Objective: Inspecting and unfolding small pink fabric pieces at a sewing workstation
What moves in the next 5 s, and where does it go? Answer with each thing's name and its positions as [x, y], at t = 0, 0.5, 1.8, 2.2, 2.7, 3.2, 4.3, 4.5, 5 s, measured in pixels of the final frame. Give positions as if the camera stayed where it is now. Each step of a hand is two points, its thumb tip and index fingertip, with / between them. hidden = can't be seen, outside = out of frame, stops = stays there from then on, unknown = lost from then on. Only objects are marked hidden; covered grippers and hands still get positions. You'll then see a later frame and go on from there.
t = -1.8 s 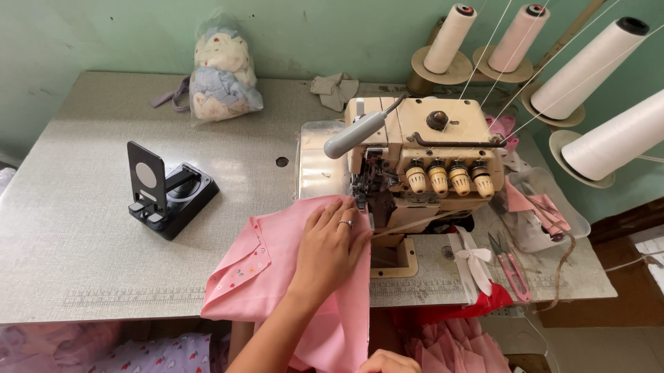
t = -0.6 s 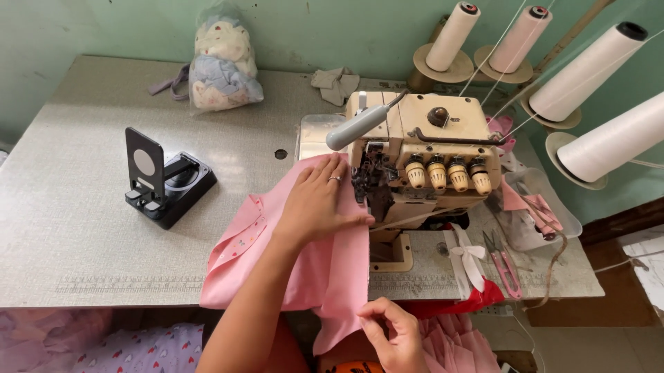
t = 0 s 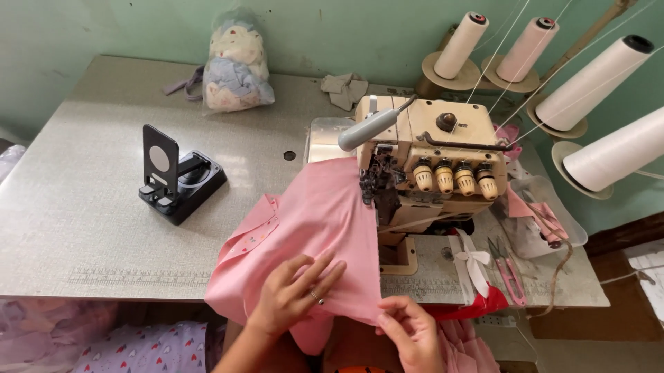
pink fabric garment piece: [306, 240] [299, 240] [296, 193] [291, 182] [277, 172] [368, 305] outside outside outside
left hand: [323, 275]/[342, 264] [325, 226]/[350, 218] [336, 235]/[354, 224] [333, 216]/[346, 206] [326, 172]/[338, 163] [373, 293]/[364, 287] outside outside [257, 345]/[250, 339]
right hand: [382, 314]/[378, 305] [369, 263]/[363, 253] [368, 262]/[363, 250] [365, 235]/[362, 221] [365, 231]/[363, 220] [393, 223]/[386, 213] outside outside/[311, 370] [267, 341]/[269, 329]

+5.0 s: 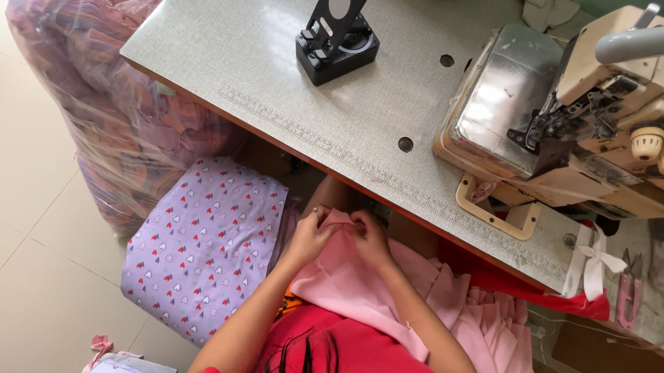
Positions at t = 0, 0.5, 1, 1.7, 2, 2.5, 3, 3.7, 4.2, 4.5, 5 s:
pink fabric garment piece: [348, 280] [383, 286] [394, 287] [407, 285] [420, 236] [450, 168] [468, 162] [421, 161] [403, 169] [427, 175] [441, 177]
left hand: [339, 225]/[333, 217] [376, 232]/[381, 231] [403, 237]/[398, 236] [411, 220]/[398, 216] [440, 147]/[415, 139] outside outside [512, 26]/[508, 18] [520, 153]/[523, 137] [539, 158]/[543, 134] [548, 154]/[541, 106]
right hand: [344, 226]/[349, 218] [391, 240]/[391, 235] [412, 243]/[414, 257] [418, 243]/[423, 249] [438, 239]/[456, 240] [503, 211]/[500, 208] [561, 209]/[545, 199] [466, 244]/[482, 237] [574, 327]/[548, 295] [448, 291]/[453, 286] [446, 279]/[452, 279]

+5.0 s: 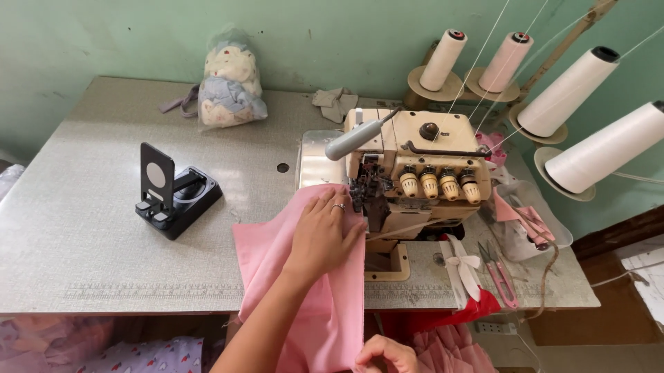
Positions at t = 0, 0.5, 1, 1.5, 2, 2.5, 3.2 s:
pink fabric garment piece: [303, 278] [302, 276] [310, 254] [311, 239] [296, 225] [265, 279] [352, 323]
black phone stand: [174, 195] [174, 195] [174, 195] [174, 195] [174, 195] [174, 195] [216, 142]
left hand: [365, 221]/[345, 188] [368, 222]/[344, 187] [360, 252]/[344, 181] [329, 271]/[349, 260] [328, 202]/[335, 196] [321, 287]/[333, 280] [249, 198]/[214, 173]
right hand: [355, 367]/[358, 365] [356, 372]/[361, 366] [360, 311]/[360, 310] [372, 297]/[371, 289] [365, 234]/[355, 220] [345, 257]/[336, 247] [376, 270]/[372, 267]

